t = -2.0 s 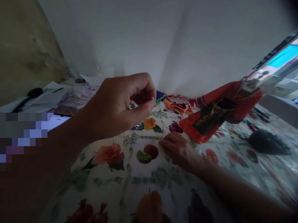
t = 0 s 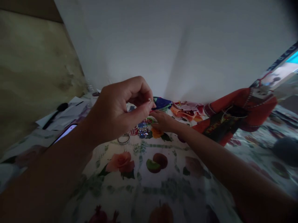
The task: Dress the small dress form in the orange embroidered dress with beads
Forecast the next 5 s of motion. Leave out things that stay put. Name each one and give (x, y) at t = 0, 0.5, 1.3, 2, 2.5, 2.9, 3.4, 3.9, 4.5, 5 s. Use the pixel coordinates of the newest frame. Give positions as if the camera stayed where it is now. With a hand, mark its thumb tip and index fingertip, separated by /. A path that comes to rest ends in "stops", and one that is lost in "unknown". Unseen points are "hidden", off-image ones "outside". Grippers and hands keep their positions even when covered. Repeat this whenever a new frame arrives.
small bead-headed pin: (150, 100) (151, 101) (152, 104) (154, 105) stops
left hand: (151, 106)/(154, 105) (150, 107)/(155, 106) (152, 107)/(157, 108) (153, 109)/(157, 109) (153, 109)/(156, 111) (154, 110)/(157, 110) (153, 109)/(155, 110) (154, 111)/(157, 112) (152, 110)/(154, 112) (151, 110)/(153, 111)
right hand: (154, 124)/(147, 117) (152, 118)/(149, 114) (154, 120)/(150, 118) (166, 121)/(158, 113) (161, 122)/(153, 114) (162, 112)/(156, 112) (156, 111)/(154, 112) (164, 125)/(156, 122) (160, 111)/(155, 109) (153, 110)/(150, 111)

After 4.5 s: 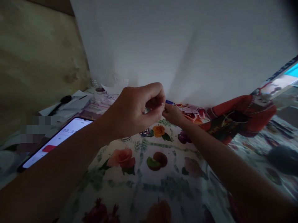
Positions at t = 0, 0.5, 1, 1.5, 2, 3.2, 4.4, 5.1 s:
small bead-headed pin: (163, 104) (163, 104) (164, 106) (163, 106) (163, 108) (197, 126) (286, 151) (276, 143)
small bead-headed pin: hidden hidden hidden hidden hidden (201, 148) (282, 165) (288, 158)
left hand: (161, 107)/(162, 110) (160, 107)/(161, 109) (162, 109)/(164, 111) (162, 109)/(165, 110) (162, 109)/(162, 111) (200, 127)/(193, 129) (297, 156)/(277, 151) (285, 147)/(271, 146)
right hand: (163, 111)/(158, 109) (156, 109)/(153, 110) (166, 116)/(161, 115) (163, 123)/(155, 116) (165, 124)/(158, 120) (205, 149)/(199, 150) (297, 169)/(276, 167) outside/(279, 157)

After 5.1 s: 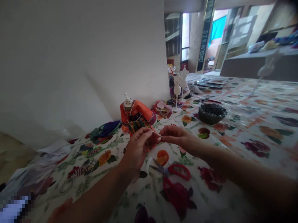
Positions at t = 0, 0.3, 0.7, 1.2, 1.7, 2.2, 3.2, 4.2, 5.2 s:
small bead-headed pin: (160, 138) (158, 130) (157, 124) (157, 125) (161, 129) (156, 125) (160, 124) (154, 126) (152, 127)
left hand: (155, 131)/(153, 133) (151, 130)/(149, 130) (152, 131)/(149, 130) (154, 130)/(149, 130) (157, 134)/(153, 130) (157, 131)/(151, 127) (157, 131)/(152, 127) (155, 133)/(150, 129) (154, 133)/(149, 130)
right hand: (161, 139)/(160, 138) (159, 130)/(160, 130) (158, 124)/(159, 124) (158, 122)/(160, 122) (163, 138)/(161, 136) (162, 128)/(160, 129) (166, 122)/(161, 126) (158, 120)/(160, 122) (156, 121)/(158, 120)

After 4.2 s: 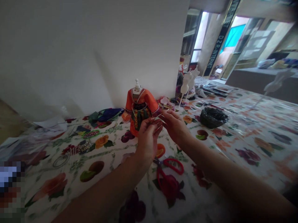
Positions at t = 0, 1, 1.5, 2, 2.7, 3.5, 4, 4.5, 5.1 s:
left hand: (158, 125)/(154, 120) (158, 125)/(152, 121) (157, 124)/(153, 120) (157, 123)/(154, 121) (158, 125)/(156, 121) (159, 125)/(157, 123) (161, 119)/(160, 117) (156, 115)/(157, 115) (154, 115)/(155, 114)
right hand: (164, 113)/(165, 115) (160, 114)/(162, 113) (161, 113)/(163, 110) (157, 117)/(158, 117) (156, 114)/(160, 116) (155, 115)/(158, 113) (159, 113)/(161, 114) stops

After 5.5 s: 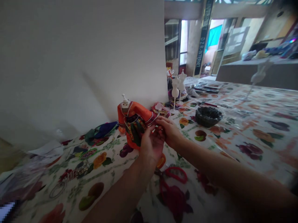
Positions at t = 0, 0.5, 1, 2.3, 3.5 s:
left hand: (154, 126)/(155, 124) (157, 123)/(157, 121) (156, 122)/(155, 121) (156, 120)/(156, 119) (153, 120)/(154, 118)
right hand: (154, 121)/(156, 121) (159, 120)/(159, 119) (157, 115)/(159, 117) (155, 112)/(159, 115) (154, 117)/(156, 117)

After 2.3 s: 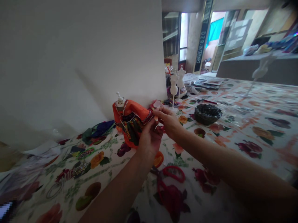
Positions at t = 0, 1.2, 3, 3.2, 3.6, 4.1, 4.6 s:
left hand: (154, 119)/(153, 118) (151, 119)/(151, 117) (151, 120)/(151, 119) (151, 120)/(152, 119) (157, 131)/(157, 131) (151, 142)/(152, 142) (120, 139)/(120, 138)

